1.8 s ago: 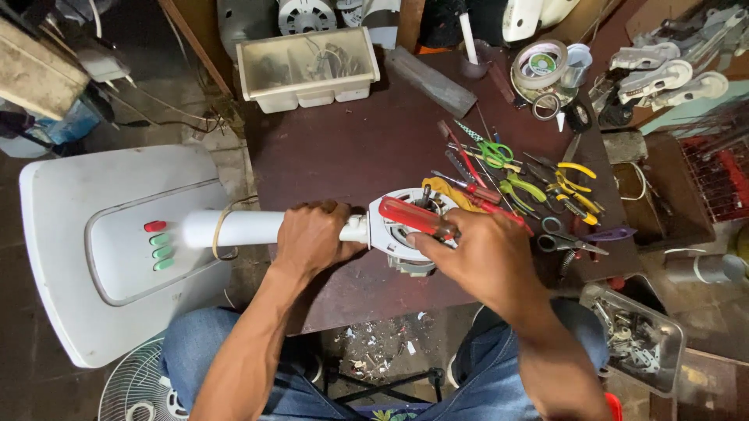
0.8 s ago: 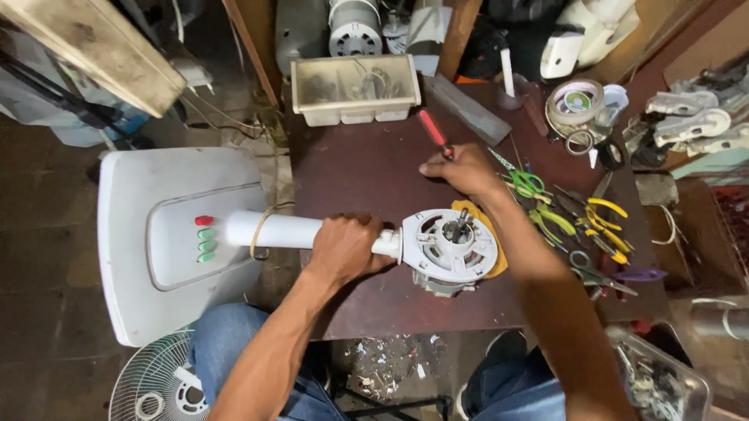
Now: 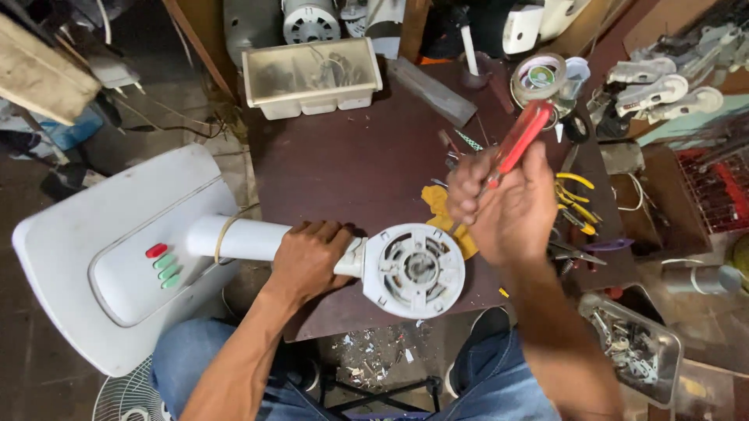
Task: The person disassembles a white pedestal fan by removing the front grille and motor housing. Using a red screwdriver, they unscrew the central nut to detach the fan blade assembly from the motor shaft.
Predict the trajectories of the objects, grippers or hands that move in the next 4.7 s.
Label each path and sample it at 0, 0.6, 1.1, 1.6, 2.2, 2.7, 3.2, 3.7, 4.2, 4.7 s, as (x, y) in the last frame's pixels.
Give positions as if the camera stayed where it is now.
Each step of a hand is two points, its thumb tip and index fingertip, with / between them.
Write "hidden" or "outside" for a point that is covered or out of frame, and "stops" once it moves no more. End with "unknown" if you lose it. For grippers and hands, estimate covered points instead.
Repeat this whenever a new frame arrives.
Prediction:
red-handled screwdriver: (510, 152) (457, 227) (437, 238) (433, 230) (445, 207) (434, 203) (433, 194) (426, 203) (436, 206) (439, 204)
round white motor cover: (414, 270) (414, 292) (415, 279) (415, 270) (413, 263) stops
right hand: (542, 148)/(477, 173) (493, 217)/(433, 257) (439, 253)/(397, 242) (437, 249)/(435, 209) (455, 206)/(439, 190) (461, 197)/(441, 183) (421, 214)/(448, 132) (410, 224)/(418, 218) (417, 234)/(420, 218) (418, 237)/(421, 224)

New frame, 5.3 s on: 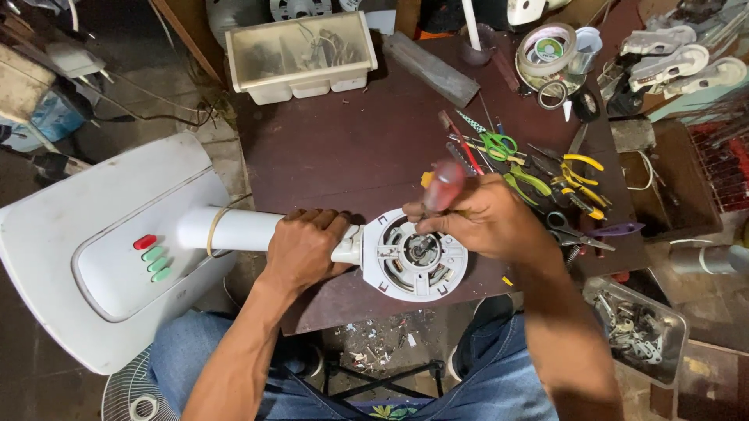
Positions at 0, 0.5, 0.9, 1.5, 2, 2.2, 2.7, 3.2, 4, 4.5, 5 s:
red-handled screwdriver: (440, 195) (419, 220) (431, 187) (452, 188) (434, 156) (416, 222) (408, 231) (397, 234) (383, 246) (382, 222) (377, 240)
right hand: (418, 233)/(417, 229) (411, 237)/(417, 235) (416, 235)/(413, 229) (426, 225)/(415, 226) (442, 196)/(430, 196) (431, 234)/(428, 237) (428, 242)/(420, 242) (429, 235)/(422, 239) (422, 237)/(415, 240) (432, 224)/(407, 213) (429, 232)/(425, 229)

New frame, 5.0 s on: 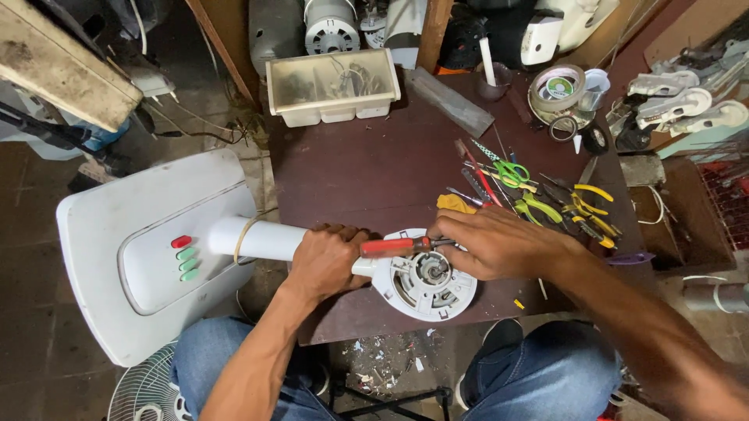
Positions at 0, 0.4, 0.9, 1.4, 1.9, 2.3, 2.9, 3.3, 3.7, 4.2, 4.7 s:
white pedestal fan body: (260, 240) (260, 239) (259, 240) (263, 236) (263, 236) (262, 235) (262, 234) (265, 233) (264, 233) (266, 224) (267, 224)
red-handled screwdriver: (404, 246) (407, 263) (405, 248) (404, 243) (405, 210) (389, 132) (445, 191) (468, 185) stops
round white motor cover: (426, 275) (427, 281) (427, 280) (428, 272) (429, 273) (431, 259) (428, 254) (433, 249) (449, 223) (493, 181) (509, 173)
left hand: (368, 273)/(361, 245) (362, 279)/(359, 247) (366, 278)/(363, 241) (371, 275)/(383, 245) (366, 273)/(398, 231) (368, 271)/(400, 226) (368, 267)/(398, 224) (370, 264)/(400, 220) (370, 261)/(391, 203) (380, 248)/(381, 212) (387, 234)/(383, 200)
right hand: (446, 246)/(442, 244) (444, 257)/(435, 255) (445, 253)/(436, 249) (445, 247)/(433, 244) (427, 239)/(437, 243) (398, 166)/(398, 164) (466, 201)/(472, 200) (449, 293)/(446, 206) (468, 272)/(471, 181) (479, 231)/(542, 157) (503, 206)/(553, 158)

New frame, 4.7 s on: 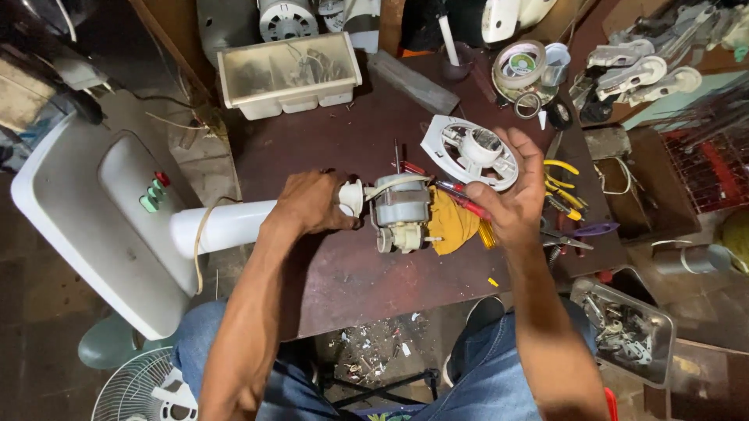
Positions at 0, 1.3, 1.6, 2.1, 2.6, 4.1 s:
round white motor cover: (472, 153) (328, 355) (293, 407) (173, 418) hidden hidden
left hand: (356, 224)/(349, 189) outside/(281, 311) outside/(251, 369) (162, 411)/outside outside (359, 225)/(333, 167)
right hand: (467, 188)/(514, 135) (359, 420)/(341, 305) outside/(308, 335) (475, 209)/(476, 187) (481, 186)/(487, 171) (450, 189)/(446, 167)

